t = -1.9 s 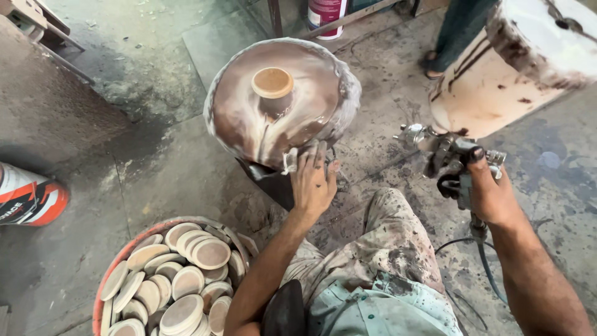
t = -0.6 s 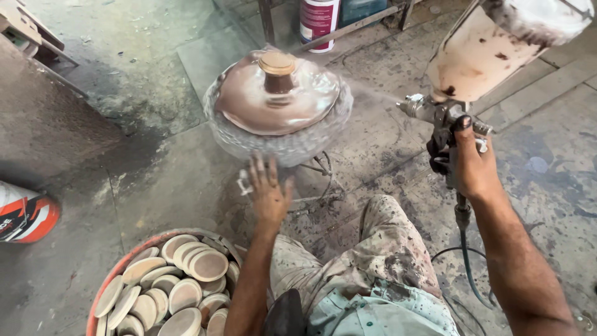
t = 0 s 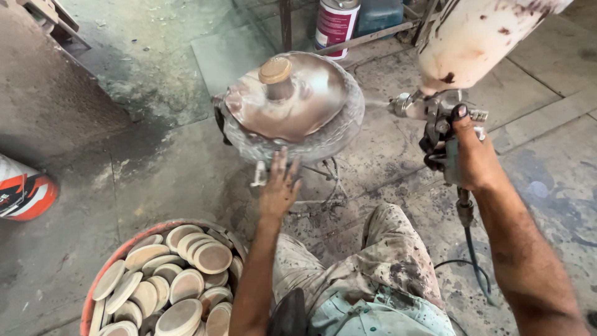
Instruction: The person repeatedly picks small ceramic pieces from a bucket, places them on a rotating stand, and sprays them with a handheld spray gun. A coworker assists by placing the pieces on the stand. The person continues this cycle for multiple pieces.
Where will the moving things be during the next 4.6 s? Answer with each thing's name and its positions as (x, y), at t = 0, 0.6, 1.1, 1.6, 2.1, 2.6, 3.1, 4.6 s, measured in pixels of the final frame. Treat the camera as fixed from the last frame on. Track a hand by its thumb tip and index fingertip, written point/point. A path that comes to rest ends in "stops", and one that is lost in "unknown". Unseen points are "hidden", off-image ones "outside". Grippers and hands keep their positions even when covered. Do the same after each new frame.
paint spray gun with white cup: (457, 79) (443, 57) (435, 45) (448, 141) (445, 193) (440, 212) (424, 216) (433, 209)
small ceramic disc: hidden hidden hidden hidden (204, 248) (264, 225) (276, 187) (217, 103)
left hand: (301, 179)/(297, 154) (334, 182)/(324, 154) (329, 195)/(318, 164) (215, 252)/(192, 235) (227, 262)/(204, 243) (260, 219)/(249, 217) (266, 180)/(266, 175) (220, 112)/(196, 107)
right hand: (464, 110)/(439, 130) (455, 72)/(431, 87) (448, 67)/(433, 85) (465, 165)/(461, 179) (451, 224)/(448, 235) (448, 238)/(436, 241) (433, 240)/(419, 241) (444, 242)/(437, 243)

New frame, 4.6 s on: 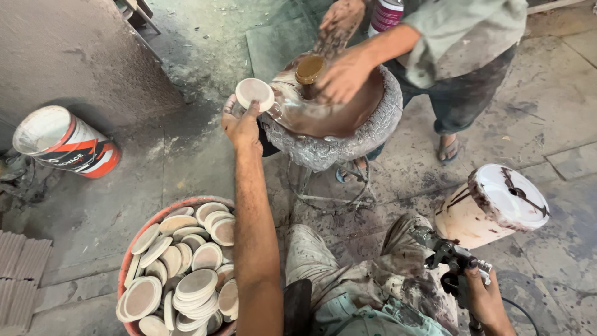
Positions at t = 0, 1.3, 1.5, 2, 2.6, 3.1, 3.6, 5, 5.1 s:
paint spray gun with white cup: (466, 229) (484, 232) (496, 223) (524, 134) (541, 144) (569, 176) (581, 159) (516, 53) (514, 47)
small ceramic disc: (255, 94) (309, 72) (311, 71) (311, 70) (317, 85) (342, 88) (352, 72) (323, 62) (324, 62)
left hand: (256, 103)/(236, 96) (309, 74)/(293, 71) (299, 83)/(280, 76) (293, 145)/(276, 135) (362, 187)/(351, 162) (301, 160)/(281, 140) (366, 201)/(355, 168) (356, 184)/(344, 155) (354, 184)/(343, 155)
right hand: (473, 266)/(466, 265) (486, 266)/(482, 269) (493, 259)/(491, 263) (523, 172)/(486, 180) (539, 188)/(505, 197) (558, 222)/(521, 209) (572, 203)/(530, 211) (535, 68)/(500, 85) (532, 63)/(504, 79)

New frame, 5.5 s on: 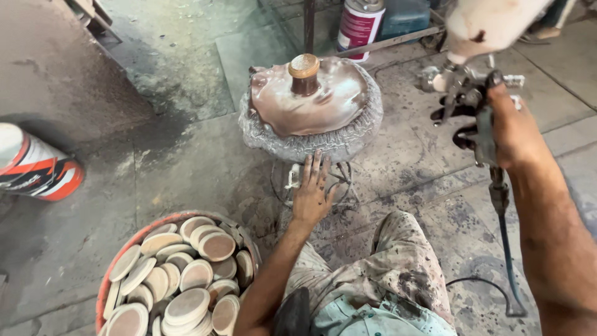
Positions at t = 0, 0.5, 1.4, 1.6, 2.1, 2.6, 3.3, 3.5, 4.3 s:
paint spray gun with white cup: (474, 61) (484, 172) (475, 215) (468, 224) (455, 221) (437, 201) (429, 188) (443, 199) (444, 195)
small ceramic disc: hidden hidden (225, 237) (240, 221) (317, 205) (311, 199) (314, 190) (298, 176) (277, 140)
left hand: (338, 186)/(328, 157) (231, 233)/(229, 230) (230, 236)/(218, 234) (228, 213)/(220, 213) (322, 224)/(300, 198) (307, 200)/(295, 201) (304, 199)/(299, 198) (295, 191)/(286, 182) (274, 153)/(258, 146)
right hand: (496, 83)/(455, 97) (504, 199)/(493, 205) (476, 242)/(465, 248) (470, 255)/(455, 255) (460, 249)/(444, 256) (443, 229)/(437, 244) (431, 221)/(422, 235) (445, 233)/(437, 249) (451, 227)/(449, 241)

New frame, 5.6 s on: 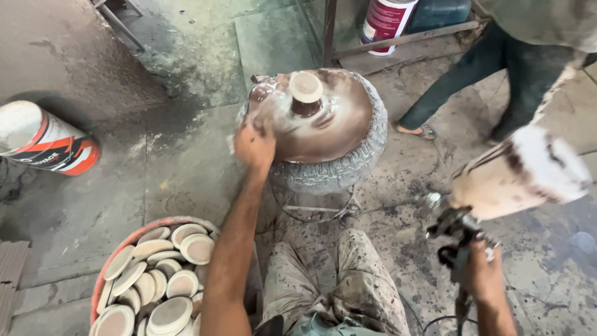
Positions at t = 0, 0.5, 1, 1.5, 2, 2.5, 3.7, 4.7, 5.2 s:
paint spray gun with white cup: (485, 196) (508, 140) (504, 162) (510, 208) (528, 227) (524, 206) (527, 129) (438, 233) (371, 220)
round paint-coated turntable: (315, 126) (310, 127) (310, 130) (307, 138) (314, 135) (316, 133) stops
small ceramic disc: (305, 86) (304, 86) (294, 98) (303, 118) (324, 112) (331, 101) (326, 92) stops
left hand: (269, 121)/(259, 115) (264, 167)/(250, 156) (328, 216)/(313, 191) (306, 209)/(306, 200) (268, 195)/(265, 166) (294, 212)/(306, 187) (312, 226)/(316, 205) unknown
right hand: (476, 239)/(463, 245) (507, 182)/(476, 196) (498, 206)/(462, 212) (500, 250)/(475, 244) (513, 269)/(484, 258) (513, 244)/(477, 248) (530, 171)/(498, 175) (437, 278)/(430, 284) (369, 294)/(363, 281)

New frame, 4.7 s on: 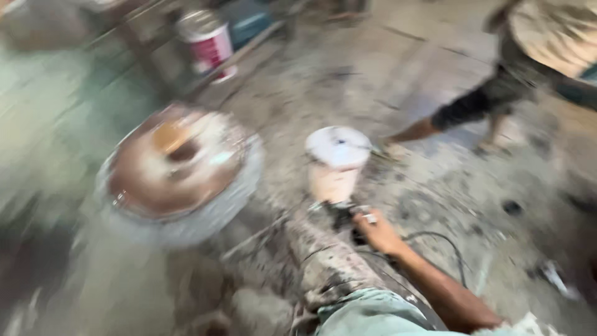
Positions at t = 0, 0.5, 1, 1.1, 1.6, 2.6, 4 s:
paint spray gun with white cup: (336, 185) (279, 211) (309, 226) (326, 217) (351, 193) (346, 194) (329, 97)
small ceramic disc: hidden hidden (162, 237) (156, 238) (139, 193) (154, 185) (171, 134)
right hand: (356, 216)/(356, 225) (318, 269)/(309, 263) (341, 251)/(334, 241) (352, 242)/(347, 239) (366, 220)/(361, 226) (364, 219)/(362, 225) (344, 126)/(336, 143)

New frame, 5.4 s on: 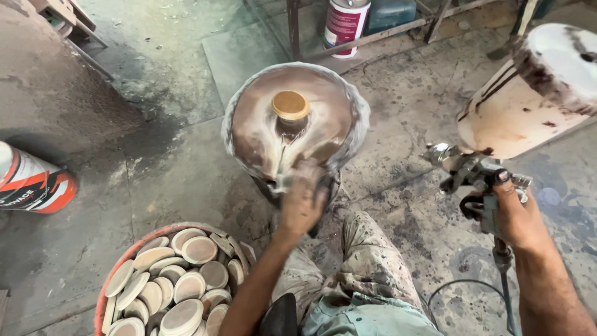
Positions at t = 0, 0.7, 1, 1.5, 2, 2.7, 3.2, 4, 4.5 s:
paint spray gun with white cup: (499, 140) (502, 132) (492, 118) (487, 132) (444, 179) (405, 222) (385, 217) (393, 215) (424, 242)
small ceramic disc: (290, 104) (308, 96) stops
small ceramic disc: hidden hidden hidden hidden (199, 250) (258, 230) (285, 247) (309, 234) (317, 245)
left hand: (324, 190)/(316, 165) (293, 200)/(278, 174) (303, 201)/(291, 176) (240, 235)/(216, 220) (208, 255)/(180, 238) (252, 226)/(244, 213) (281, 248)/(274, 232) (308, 238)/(294, 225) (309, 257)/(295, 252)
right hand: (502, 176)/(475, 177) (505, 168)/(474, 175) (499, 154)/(464, 159) (495, 162)/(483, 168) (452, 207)/(446, 215) (409, 243)/(402, 242) (395, 235)/(390, 234) (402, 244)/(401, 246) (428, 278)/(427, 275)

